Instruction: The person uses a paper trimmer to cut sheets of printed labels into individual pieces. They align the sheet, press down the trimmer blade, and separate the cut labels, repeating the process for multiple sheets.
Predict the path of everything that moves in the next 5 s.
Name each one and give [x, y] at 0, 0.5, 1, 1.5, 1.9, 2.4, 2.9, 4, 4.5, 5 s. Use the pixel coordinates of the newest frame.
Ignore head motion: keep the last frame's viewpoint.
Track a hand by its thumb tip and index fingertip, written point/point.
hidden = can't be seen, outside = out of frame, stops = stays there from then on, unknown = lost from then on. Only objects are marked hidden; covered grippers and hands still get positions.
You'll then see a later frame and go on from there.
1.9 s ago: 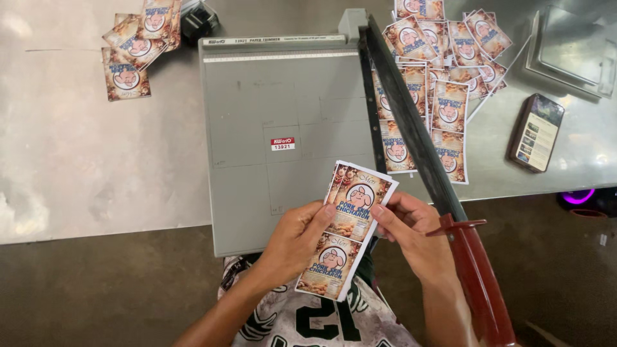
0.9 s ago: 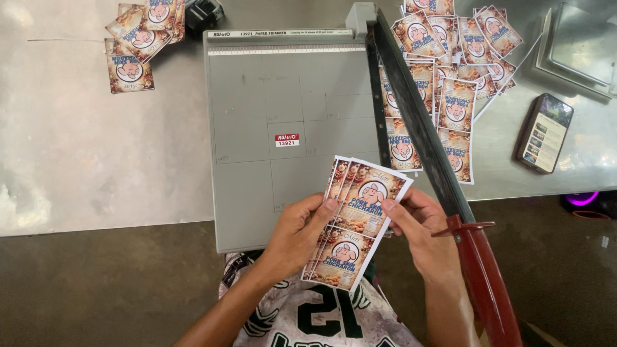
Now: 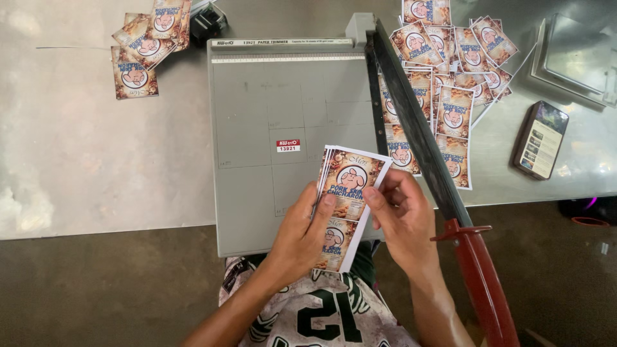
stack of printed label sheets: [347, 209] [337, 203] [306, 174] [307, 171] [307, 174] [308, 176] [307, 177] [289, 159] [343, 204] [345, 203]
left hand: [332, 195]/[341, 193] [321, 211]/[312, 204] [273, 182]/[267, 178] [266, 183]/[258, 177] [266, 184]/[259, 179] [266, 187]/[258, 181] [266, 187]/[258, 181] [272, 176]/[263, 150] [323, 203]/[323, 186] [327, 203]/[322, 189]
right hand: [368, 192]/[370, 182] [351, 192]/[351, 178] [355, 179]/[359, 173] [355, 176]/[358, 171] [355, 178]/[358, 172] [354, 178]/[359, 173] [350, 184]/[362, 159] [339, 188]/[347, 173] [329, 198]/[335, 180] [327, 199]/[333, 181]

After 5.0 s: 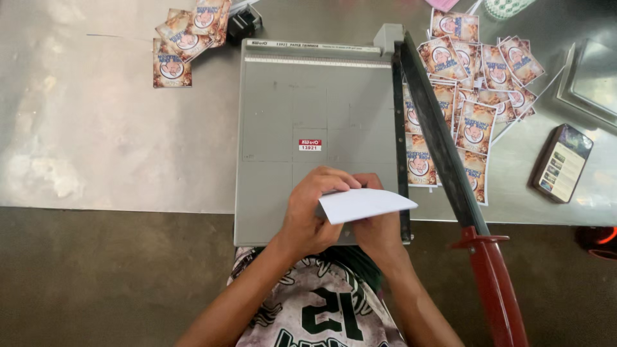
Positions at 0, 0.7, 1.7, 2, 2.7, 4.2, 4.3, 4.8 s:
stack of printed label sheets: [362, 204] [363, 201] [336, 176] [347, 196] [351, 122] [351, 114] stops
trimmer blade arm with red handle: [463, 199] [463, 199] [463, 199] [463, 199] [463, 199] [427, 192] [425, 195] [446, 183]
left hand: [347, 202]/[344, 187] [346, 197]/[342, 181] [304, 169]/[269, 140] [385, 182]/[393, 176] [377, 102]/[388, 105] [377, 101]/[388, 100] [378, 103]/[387, 98] [380, 107]/[391, 102]
right hand: [343, 201]/[351, 183] [351, 199]/[351, 179] [392, 199]/[390, 195] [395, 198]/[396, 195] [542, 265]/[497, 224] [436, 265]/[440, 241] [433, 269]/[437, 245] [503, 299]/[505, 237]

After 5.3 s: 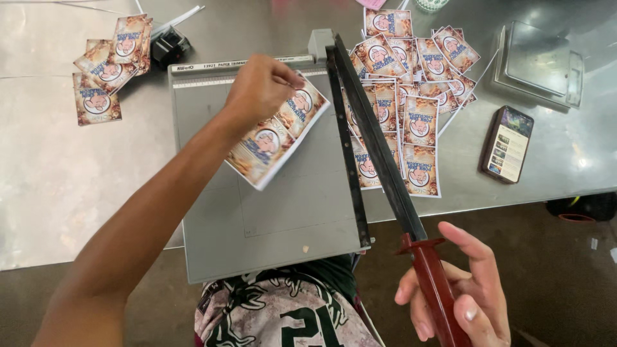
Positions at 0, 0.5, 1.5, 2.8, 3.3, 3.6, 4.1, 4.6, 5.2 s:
stack of printed label sheets: [278, 130] [338, 139] [337, 130] stops
trimmer blade arm with red handle: [400, 200] [403, 208] [398, 204] [389, 204] [387, 201] [382, 202] [373, 194] [368, 190] [363, 187]
left hand: [294, 88]/[302, 83] [325, 100]/[326, 93] [319, 101]/[322, 90] [315, 107]/[321, 88] [316, 107]/[322, 89] [318, 101]/[322, 88] [323, 95]/[322, 89] [320, 97]/[321, 86] [319, 96]/[321, 83]
right hand: [470, 293]/[446, 225] [458, 291]/[436, 230] [449, 286]/[439, 227] [435, 285]/[408, 275] [424, 284]/[409, 275] [414, 283]/[400, 276] [394, 280]/[383, 280] [386, 273]/[378, 277] [383, 275]/[370, 268]

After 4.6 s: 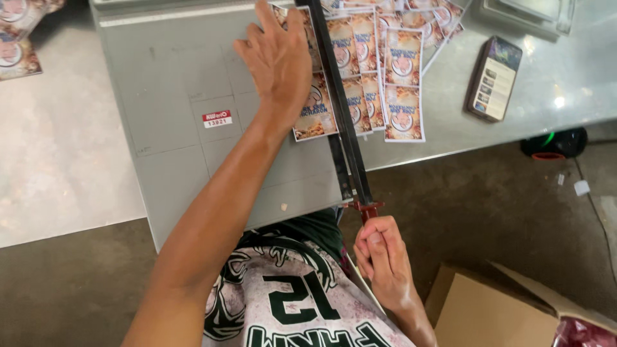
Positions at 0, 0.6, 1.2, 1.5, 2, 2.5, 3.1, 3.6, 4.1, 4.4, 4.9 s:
stack of printed label sheets: [313, 79] [312, 80] [290, 92] [291, 96] [315, 120] [327, 92] [328, 63] stops
trimmer blade arm with red handle: [352, 145] [346, 142] [393, 162] [400, 150] [400, 150] [400, 150] [388, 155] [374, 160] [369, 158] [368, 157] [360, 149]
left hand: [291, 39]/[291, 25] [289, 37]/[291, 20] [284, 58]/[289, 41] [282, 52]/[293, 32] [288, 87]/[266, 42] [290, 94]/[303, 80] [294, 66]/[296, 48] [297, 66]/[300, 46] [301, 68]/[301, 52] stops
right hand: [373, 233]/[365, 237] [370, 234]/[357, 229] [461, 285]/[428, 234] [394, 180]/[390, 166] [343, 138]/[344, 138] [357, 66]/[356, 64] [448, 246]/[436, 184] [418, 244]/[411, 195] [400, 242]/[405, 199] [397, 237]/[400, 200] [383, 234]/[389, 209]

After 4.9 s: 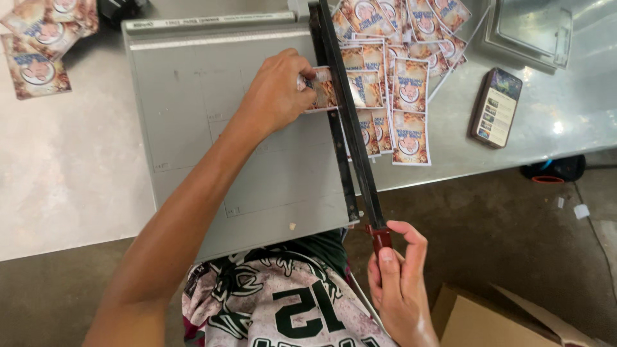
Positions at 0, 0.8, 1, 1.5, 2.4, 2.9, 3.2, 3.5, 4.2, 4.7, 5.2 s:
stack of printed label sheets: [335, 90] [308, 88] [308, 74] [332, 69] [369, 72] [412, 6] stops
trimmer blade arm with red handle: [362, 169] [350, 162] stops
bunch of printed label strips: [364, 116] [364, 116] [364, 116] [364, 116] [364, 116] [364, 116] [364, 116] [361, 97] [442, 3] [347, 57] [316, 35]
left hand: [308, 94]/[307, 81] [302, 91]/[305, 47] [304, 80]/[297, 48] [305, 79]/[309, 62] [296, 82]/[304, 66] [301, 82]/[304, 69] [302, 83]/[305, 70] [302, 83]/[304, 70] [324, 77]/[327, 63] [334, 82]/[342, 86] [306, 62]/[312, 62]
right hand: [385, 253]/[390, 229] [361, 101]/[357, 69] [358, 105]/[359, 77] [358, 84]/[367, 59] [370, 88]/[381, 61] [409, 37]/[438, 5] [352, 86]/[365, 46] [351, 80]/[366, 45] [467, 1]/outside [394, 40]/[388, 31] [358, 101]/[377, 95]

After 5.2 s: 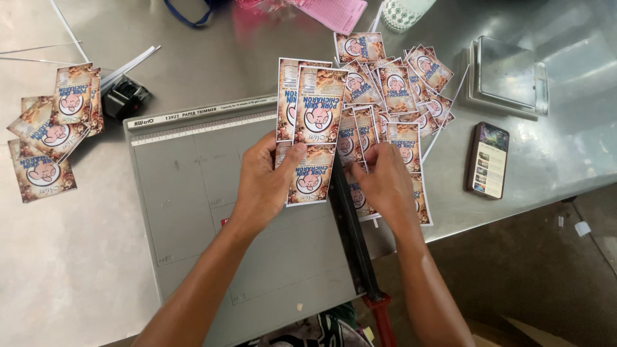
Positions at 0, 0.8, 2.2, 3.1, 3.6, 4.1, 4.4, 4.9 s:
bunch of printed label strips: [311, 133] [333, 150] [323, 163] [282, 234] outside [261, 343] [261, 341] [270, 343]
left hand: [303, 145]/[308, 142] [330, 155]/[330, 135] [324, 162]/[328, 146] [299, 149]/[293, 116] [290, 214]/[290, 186] [279, 256]/[295, 233] [283, 264]/[298, 238] [269, 260]/[293, 237]
right hand: [354, 165]/[372, 158] [371, 148]/[376, 135] [340, 161]/[343, 141] [329, 202]/[334, 183] [336, 238]/[337, 217] [338, 229]/[344, 218] [335, 231]/[337, 222] [337, 227]/[339, 216]

